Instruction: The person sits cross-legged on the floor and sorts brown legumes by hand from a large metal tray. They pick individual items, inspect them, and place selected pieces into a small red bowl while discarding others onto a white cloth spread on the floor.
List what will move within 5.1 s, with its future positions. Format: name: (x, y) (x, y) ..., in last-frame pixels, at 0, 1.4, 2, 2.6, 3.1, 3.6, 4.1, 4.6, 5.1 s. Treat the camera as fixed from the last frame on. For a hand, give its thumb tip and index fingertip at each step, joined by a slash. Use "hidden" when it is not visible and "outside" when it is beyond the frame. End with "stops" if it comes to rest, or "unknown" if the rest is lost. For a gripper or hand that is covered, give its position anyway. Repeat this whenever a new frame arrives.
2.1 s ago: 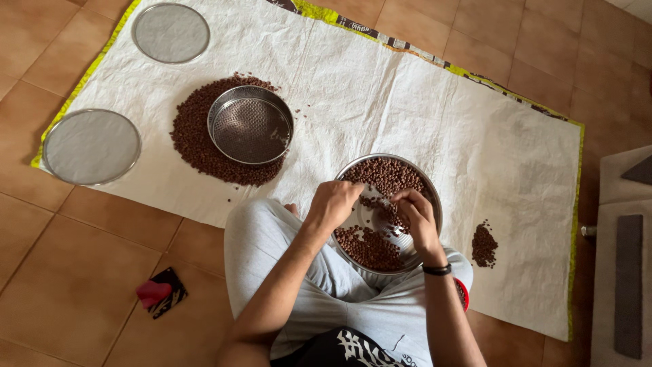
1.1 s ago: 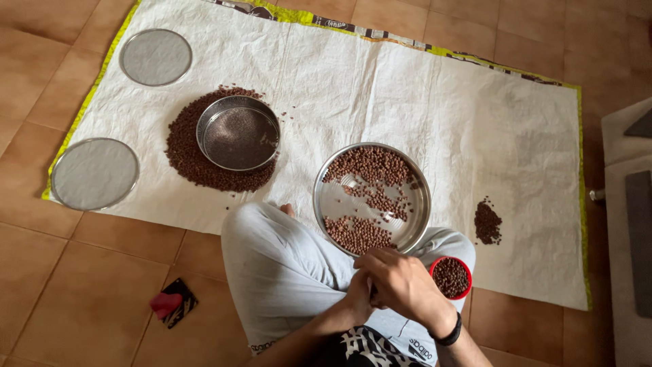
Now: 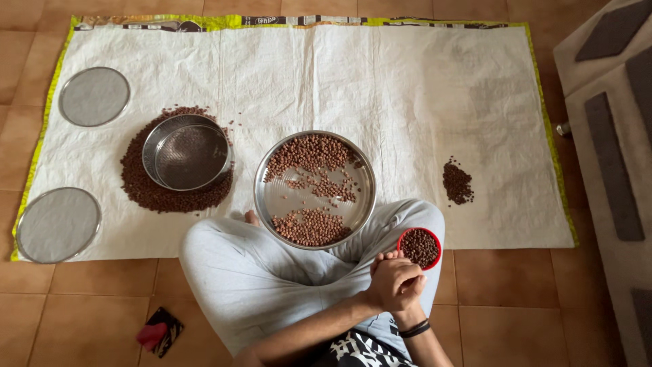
left hand: (424, 282)/(416, 283) (376, 280)/(368, 284) (301, 194)/(304, 184) (309, 194)/(319, 186) (306, 198)/(316, 184) (316, 195)/(314, 189) (314, 189)/(316, 193) (307, 195)/(314, 189) (312, 193)/(308, 191)
right hand: (407, 255)/(393, 259) (466, 218)/(444, 223) (355, 205)/(348, 190) (343, 206)/(342, 200) (346, 200)/(340, 194) (347, 186)/(343, 178) (354, 197)/(349, 189) (352, 193)/(351, 191) (347, 193)/(347, 190)

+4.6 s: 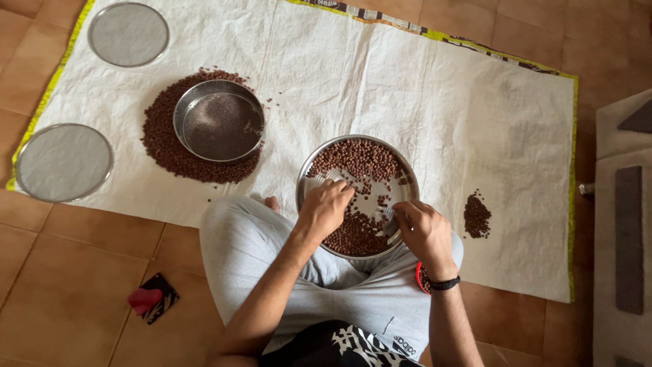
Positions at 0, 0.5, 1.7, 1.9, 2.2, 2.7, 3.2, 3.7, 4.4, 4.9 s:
left hand: (339, 194)/(348, 189) (350, 196)/(345, 193) (318, 172)/(326, 183) (337, 178)/(336, 179) (329, 183)/(332, 183) (333, 190)/(337, 191) (332, 180)/(343, 179) (374, 234)/(381, 239) (334, 182)/(335, 175) (334, 179)/(334, 187)
right hand: (397, 211)/(396, 208) (389, 208)/(390, 205) (391, 198)/(390, 193) (386, 188)/(388, 187) (368, 194)/(374, 192) (357, 197)/(357, 191) (388, 187)/(381, 186) (365, 241)/(357, 236) (394, 199)/(393, 182) (376, 177)/(380, 175)

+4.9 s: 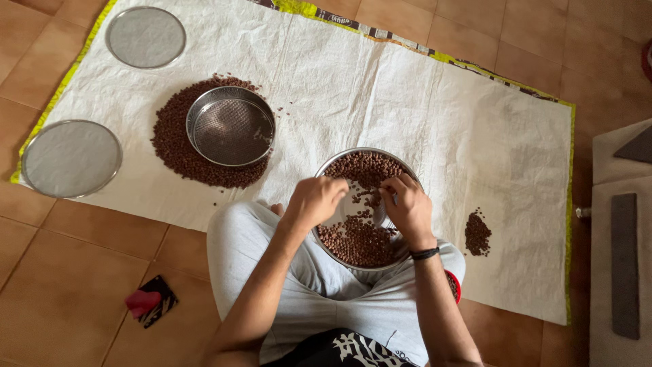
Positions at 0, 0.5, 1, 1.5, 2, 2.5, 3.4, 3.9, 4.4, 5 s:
left hand: (340, 189)/(339, 196) (340, 176)/(346, 182) (343, 179)/(349, 183) (343, 181)/(349, 182) (353, 168)/(357, 179) (350, 180)/(357, 186) (351, 181)/(363, 179) (361, 189)/(357, 185) (354, 176)/(352, 181) (339, 180)/(345, 178)
right hand: (382, 188)/(386, 187) (384, 190)/(387, 187) (378, 191)/(380, 188) (382, 189)/(382, 188) (378, 188)/(378, 184) (375, 194)/(375, 187) (377, 196)/(378, 190) (379, 198)/(376, 191) (394, 193)/(391, 189) (376, 188)/(368, 179)

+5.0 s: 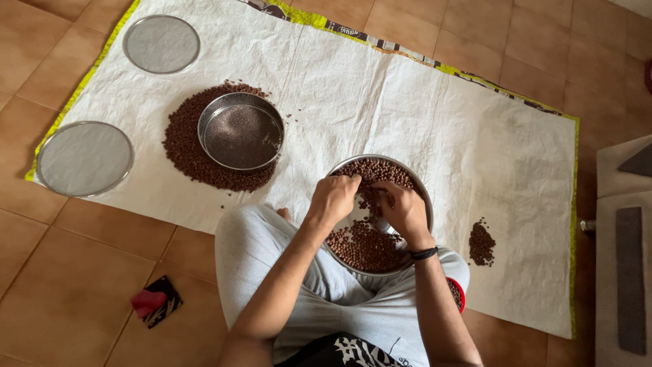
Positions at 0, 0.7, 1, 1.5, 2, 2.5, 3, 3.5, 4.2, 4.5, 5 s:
left hand: (345, 185)/(351, 183) (347, 182)/(352, 184) (357, 185)/(362, 186) (337, 178)/(342, 189) (368, 227)/(376, 247) (338, 194)/(337, 192) (331, 194)/(334, 197) (283, 184)/(298, 193) (302, 183)/(311, 196) (297, 193)/(303, 203) (312, 227)/(319, 241)
right hand: (382, 192)/(374, 184) (371, 193)/(370, 193) (366, 193)/(369, 188) (413, 195)/(404, 196) (372, 255)/(363, 243) (397, 212)/(394, 199) (378, 201)/(370, 188) (352, 196)/(347, 189) (350, 193)/(346, 192) (342, 197)/(341, 194) (342, 196)/(344, 192)

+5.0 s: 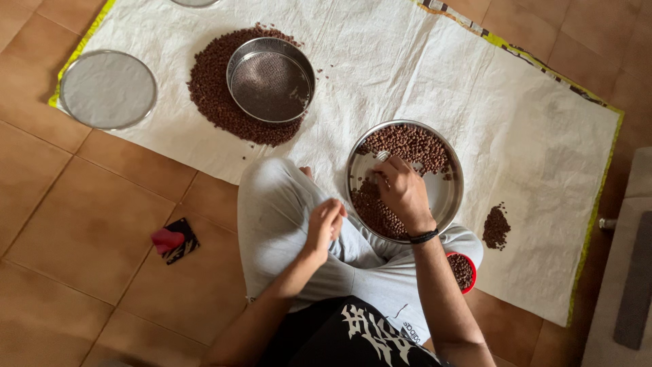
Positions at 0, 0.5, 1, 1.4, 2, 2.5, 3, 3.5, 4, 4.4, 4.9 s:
left hand: (338, 202)/(343, 217) (363, 242)/(376, 273) (460, 313)/(448, 322) (464, 350)/(452, 340) (411, 188)/(420, 185) (388, 181)/(391, 183) (409, 277)/(405, 273) (386, 295)/(396, 293) (354, 220)/(353, 220) (354, 215)/(353, 210) (355, 209)/(354, 206)
right hand: (375, 174)/(377, 170) (387, 254)/(381, 253) (453, 294)/(420, 287) (421, 284)/(412, 292) (493, 287)/(483, 293) (503, 290)/(500, 285) (411, 295)/(418, 292) (422, 309)/(426, 308) (480, 299)/(474, 291) (393, 280)/(389, 275) (387, 270)/(383, 266)

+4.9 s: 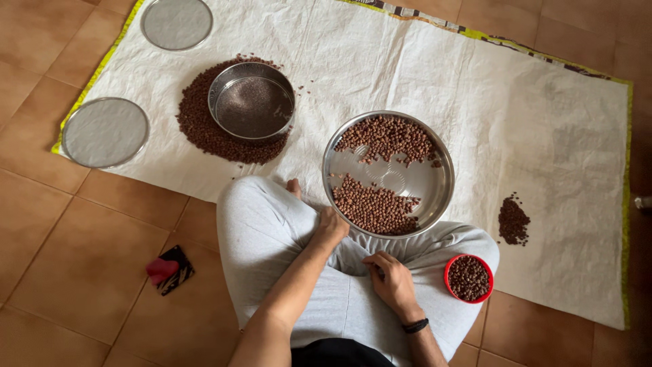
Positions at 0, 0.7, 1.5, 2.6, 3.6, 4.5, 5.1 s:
small handful of brown legumes: (378, 271) (388, 270) (496, 291) hidden hidden hidden hidden
left hand: (345, 222)/(344, 219) (357, 257)/(359, 258) (417, 315)/(413, 304) (363, 174)/(367, 176) (378, 132)/(384, 129) (368, 145)/(370, 147) (374, 135)/(382, 127)
right hand: (370, 265)/(365, 261) (377, 271)/(376, 255) (494, 288)/(490, 278) (422, 182)/(413, 173) (414, 163)/(404, 150) (383, 150)/(385, 138) (418, 144)/(416, 136)

